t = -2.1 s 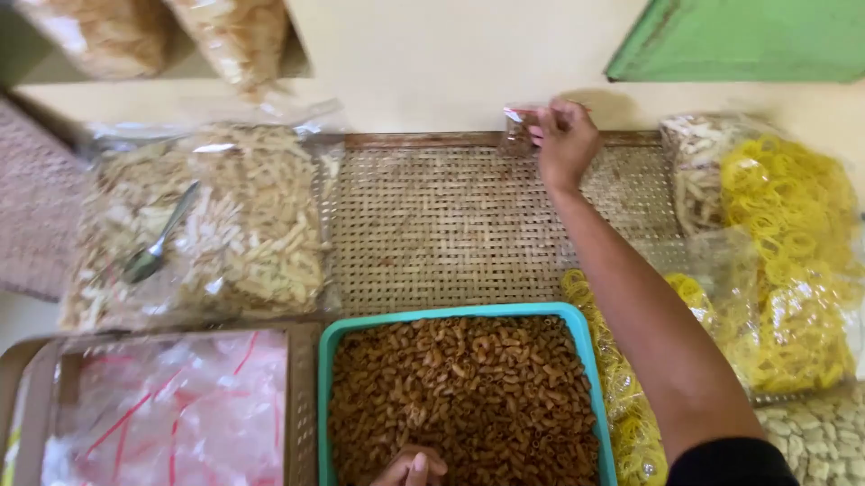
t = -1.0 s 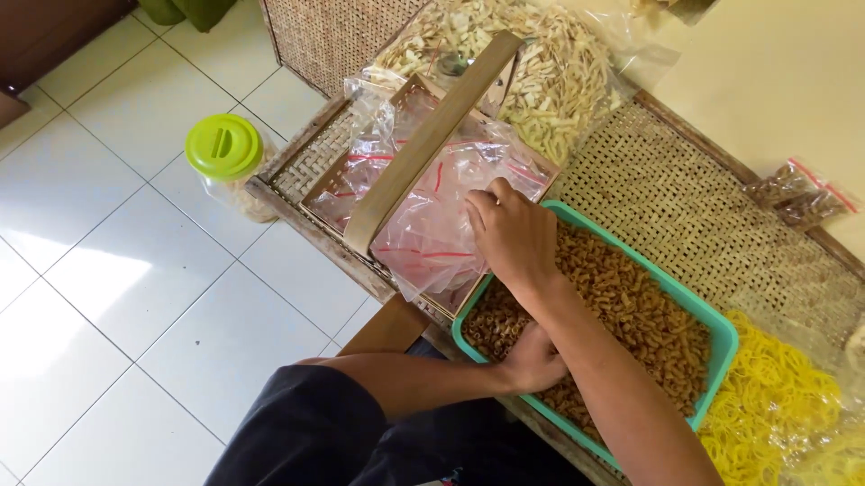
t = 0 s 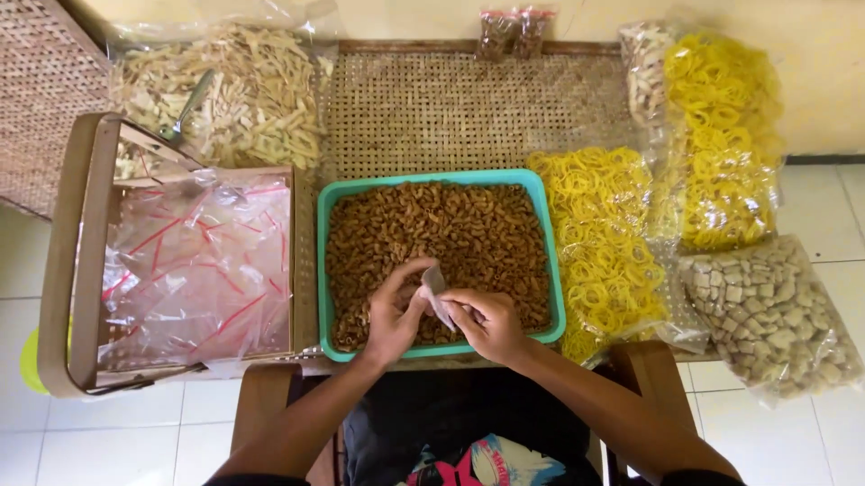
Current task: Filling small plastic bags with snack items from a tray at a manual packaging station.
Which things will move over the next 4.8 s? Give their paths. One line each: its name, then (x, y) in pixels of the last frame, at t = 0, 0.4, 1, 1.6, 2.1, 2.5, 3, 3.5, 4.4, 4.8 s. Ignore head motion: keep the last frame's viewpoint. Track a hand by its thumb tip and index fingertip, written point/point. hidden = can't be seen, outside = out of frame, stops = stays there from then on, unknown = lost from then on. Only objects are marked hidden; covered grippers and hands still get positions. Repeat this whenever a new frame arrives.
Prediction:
small clear zip bag with red seal: (437, 294) (439, 282) (431, 293) (440, 303) (445, 315) (431, 307) (434, 315) (435, 306) (430, 307) (432, 298)
left hand: (424, 287)/(431, 259) (420, 280)/(412, 284) (460, 320)/(450, 303) (464, 328)/(430, 293) (466, 340)/(449, 292) (451, 317)/(441, 285) (453, 321)/(444, 291) (458, 332)/(447, 283) (453, 325)/(446, 285) (448, 312)/(434, 274)
right hand: (451, 300)/(439, 298) (477, 291)/(454, 277) (448, 296)/(447, 294) (454, 295)/(451, 301) (454, 297)/(458, 309) (445, 297)/(443, 292) (449, 299)/(452, 298) (455, 311)/(449, 303) (447, 326)/(442, 317) (475, 288)/(458, 286)

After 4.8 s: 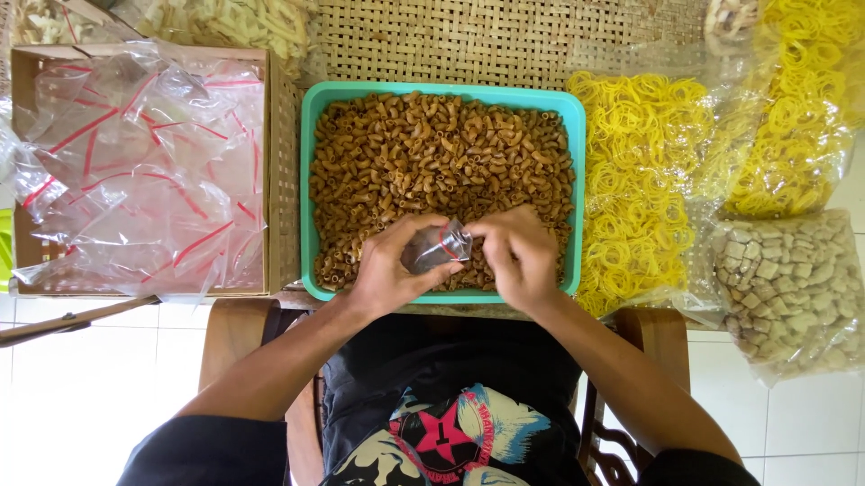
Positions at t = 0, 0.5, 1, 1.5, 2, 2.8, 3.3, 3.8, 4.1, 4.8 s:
right hand: (492, 243)/(471, 236) (476, 206)/(479, 195) (465, 238)/(458, 228) (466, 214)/(476, 197) (465, 220)/(469, 214) (467, 226)/(474, 212) (466, 223)/(464, 215) (461, 243)/(453, 215) (486, 211)/(475, 194) (485, 211)/(480, 199)

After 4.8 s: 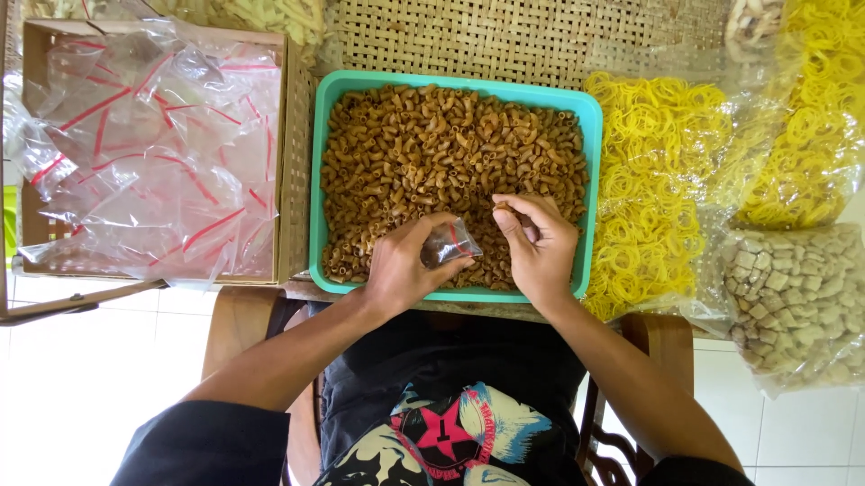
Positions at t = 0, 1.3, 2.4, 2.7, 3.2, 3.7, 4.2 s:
right hand: (500, 210)/(495, 198) (480, 231)/(473, 225) (472, 234)/(469, 223) (474, 233)/(471, 222) (466, 241)/(462, 227) (474, 241)/(467, 215) (487, 214)/(486, 206)

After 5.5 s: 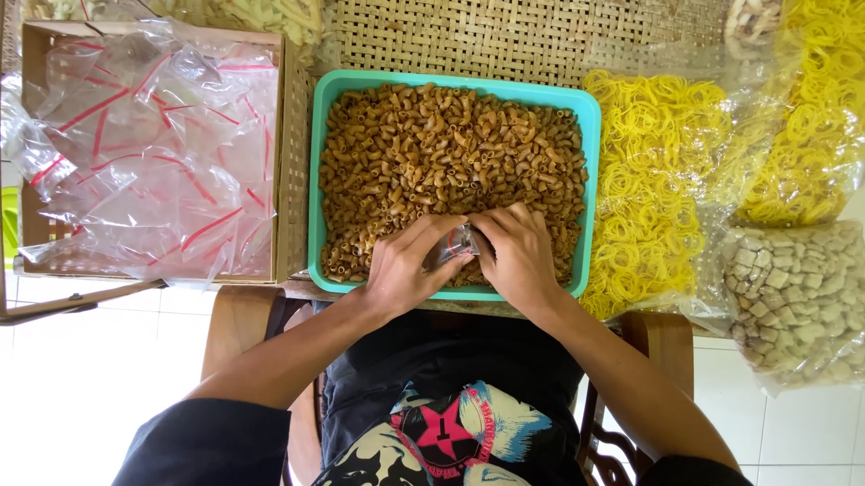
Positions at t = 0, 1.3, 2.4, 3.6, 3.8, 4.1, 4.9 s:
left hand: (464, 256)/(464, 223) (459, 254)/(445, 219) (466, 255)/(446, 215) (462, 253)/(439, 209) (467, 256)/(439, 210) (460, 246)/(443, 211) (462, 256)/(452, 222)
right hand: (474, 230)/(468, 219) (469, 236)/(467, 238) (489, 204)/(486, 198) (481, 215)/(486, 204) (481, 233)/(483, 214) (478, 222)/(477, 214) (491, 226)/(479, 218)

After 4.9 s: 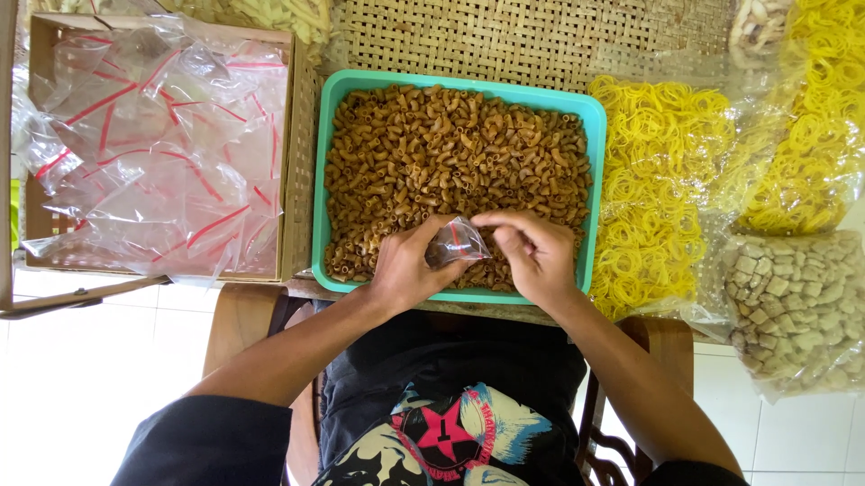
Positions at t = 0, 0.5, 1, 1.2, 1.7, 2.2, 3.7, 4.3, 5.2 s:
right hand: (498, 229)/(486, 220) (480, 231)/(475, 215) (475, 240)/(471, 218) (477, 241)/(468, 223) (480, 244)/(473, 222) (508, 208)/(499, 199) (484, 231)/(479, 212) (480, 242)/(470, 220) (494, 211)/(493, 192)

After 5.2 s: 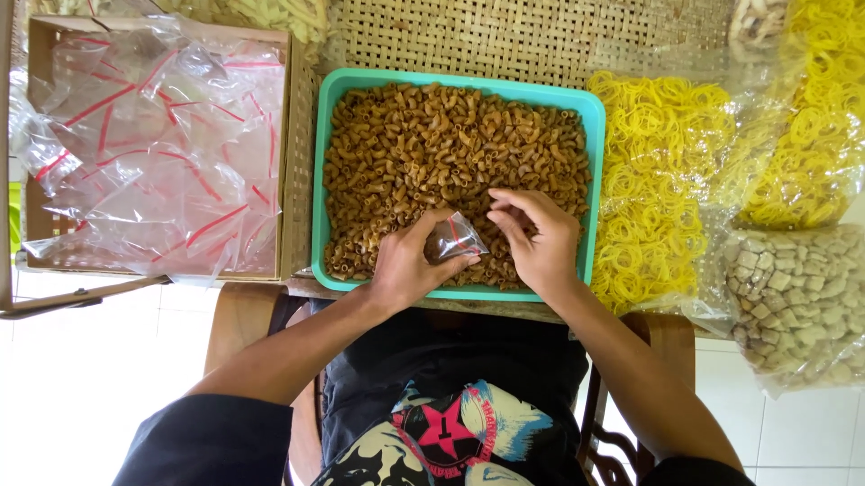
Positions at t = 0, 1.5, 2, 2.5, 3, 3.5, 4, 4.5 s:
right hand: (492, 209)/(490, 189) (477, 245)/(467, 217) (496, 208)/(492, 189) (476, 226)/(471, 207) (480, 222)/(477, 214) (487, 213)/(483, 198) (481, 224)/(475, 222) (482, 216)/(484, 202)

